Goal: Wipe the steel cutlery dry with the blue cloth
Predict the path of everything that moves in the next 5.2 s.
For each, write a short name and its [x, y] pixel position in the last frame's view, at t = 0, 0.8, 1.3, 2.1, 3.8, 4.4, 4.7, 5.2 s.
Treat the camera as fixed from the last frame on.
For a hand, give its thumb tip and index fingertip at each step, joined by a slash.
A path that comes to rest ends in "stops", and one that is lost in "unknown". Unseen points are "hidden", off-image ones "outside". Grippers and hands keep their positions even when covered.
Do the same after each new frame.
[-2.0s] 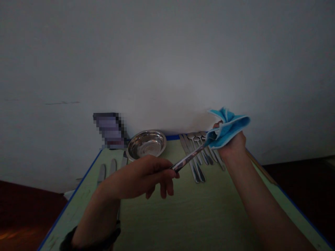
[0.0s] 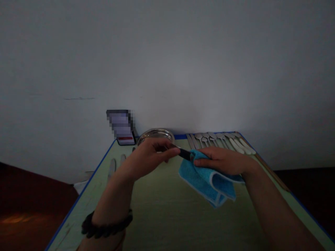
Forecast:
blue cloth: [207, 178] [221, 174] [213, 175] [206, 177] hidden [210, 130] [191, 138] [216, 125]
steel table knife: [188, 155] [192, 147] [194, 153] [190, 153] [193, 150] [193, 147] [191, 145] [194, 147]
left hand: [179, 148]/[175, 156] [159, 131]/[159, 134] [183, 147]/[182, 146] [182, 146]/[178, 147] [191, 155]/[179, 178] [188, 154]/[187, 169] [189, 152]/[184, 165] [184, 154]/[177, 171]
right hand: [195, 163]/[199, 168] [208, 159]/[210, 164] [198, 160]/[201, 165] [192, 160]/[194, 165] unknown

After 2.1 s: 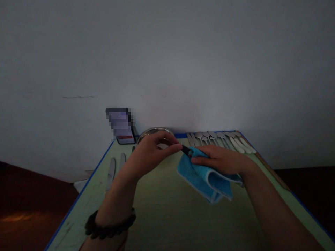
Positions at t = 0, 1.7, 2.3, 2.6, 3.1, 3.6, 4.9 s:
blue cloth: [205, 176] hidden [210, 129] [190, 137] [216, 124] [197, 136] [224, 132]
steel table knife: [189, 152] [193, 149] [193, 146] [190, 144] [193, 146] [196, 146] [205, 149]
left hand: [181, 144]/[178, 146] [190, 154]/[178, 177] [187, 153]/[186, 168] [189, 151]/[183, 164] [183, 153]/[176, 170] [197, 154]/[189, 173] [197, 164]/[192, 177]

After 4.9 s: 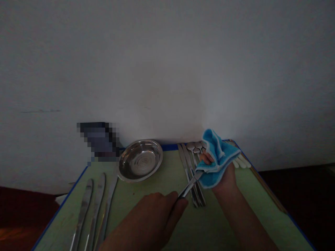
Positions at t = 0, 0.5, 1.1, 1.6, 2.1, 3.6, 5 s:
blue cloth: [217, 158] [225, 163] [252, 178] [221, 191] hidden [197, 167] [178, 165]
steel table knife: [195, 180] [197, 180] [217, 213] [213, 191] [202, 181] [186, 187] [184, 173]
left hand: [184, 202]/[179, 216] [187, 195]/[185, 211] outside/[161, 242] outside/[155, 239] outside/[154, 241] [182, 215]/[165, 223] unknown
right hand: [218, 140]/[220, 156] [233, 143]/[227, 157] [254, 143]/[251, 168] [221, 160]/[223, 181] unknown

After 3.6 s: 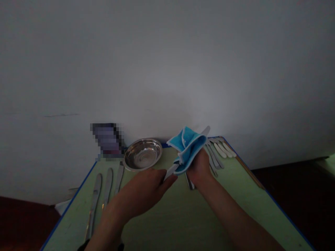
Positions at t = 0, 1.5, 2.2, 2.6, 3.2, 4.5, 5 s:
blue cloth: [187, 148] [173, 147] [188, 139] [205, 135] [174, 146] [212, 136] [201, 163]
steel table knife: [180, 162] [178, 152] [170, 159] [174, 158] [173, 157] [170, 173] [169, 176]
right hand: [191, 139]/[191, 146] [188, 133]/[182, 136] [200, 129]/[192, 129] [205, 126]/[201, 128] [190, 136]/[181, 141] [219, 125]/[215, 130] [209, 151]/[209, 161]

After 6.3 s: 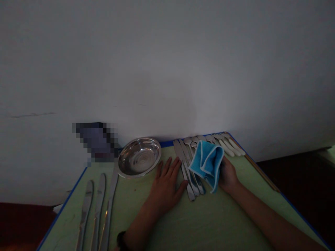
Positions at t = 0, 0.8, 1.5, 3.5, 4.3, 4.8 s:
blue cloth: [206, 163] [208, 163] [203, 169] [188, 147] [180, 132] [201, 131]
steel table knife: [184, 171] [184, 170] [178, 182] stops
steel table knife: [110, 199] [110, 199] [110, 199] hidden [174, 153] [180, 154]
left hand: [186, 182]/[183, 162] [190, 175]/[185, 157] [135, 186]/[125, 204] unknown
right hand: [216, 151]/[212, 155] [218, 150]/[212, 150] [212, 153]/[207, 158] [206, 129]/[194, 130] [188, 116]/[185, 121] [197, 117]/[201, 125]

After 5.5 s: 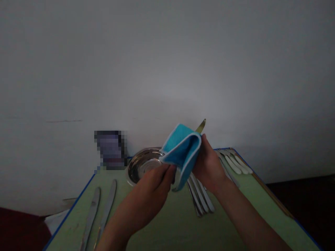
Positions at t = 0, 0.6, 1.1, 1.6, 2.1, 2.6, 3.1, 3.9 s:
blue cloth: [182, 151] [184, 158] [179, 161] [170, 165] [186, 150] [180, 145] [188, 146] [193, 151]
steel table knife: [179, 158] [173, 157] [148, 142] [139, 139] [152, 142] [178, 162] [187, 166] [186, 169]
left hand: [176, 169]/[177, 184] [167, 168]/[169, 177] [163, 156]/[157, 163] [155, 161]/[145, 163] [153, 153]/[152, 169] [181, 165]/[178, 184] [186, 174]/[185, 192] unknown
right hand: [203, 134]/[186, 135] [198, 140]/[184, 141] [186, 157]/[177, 144] [177, 162]/[174, 150] [194, 138]/[190, 135] [194, 142]/[188, 141] [197, 139]/[193, 137] [200, 140]/[197, 143]

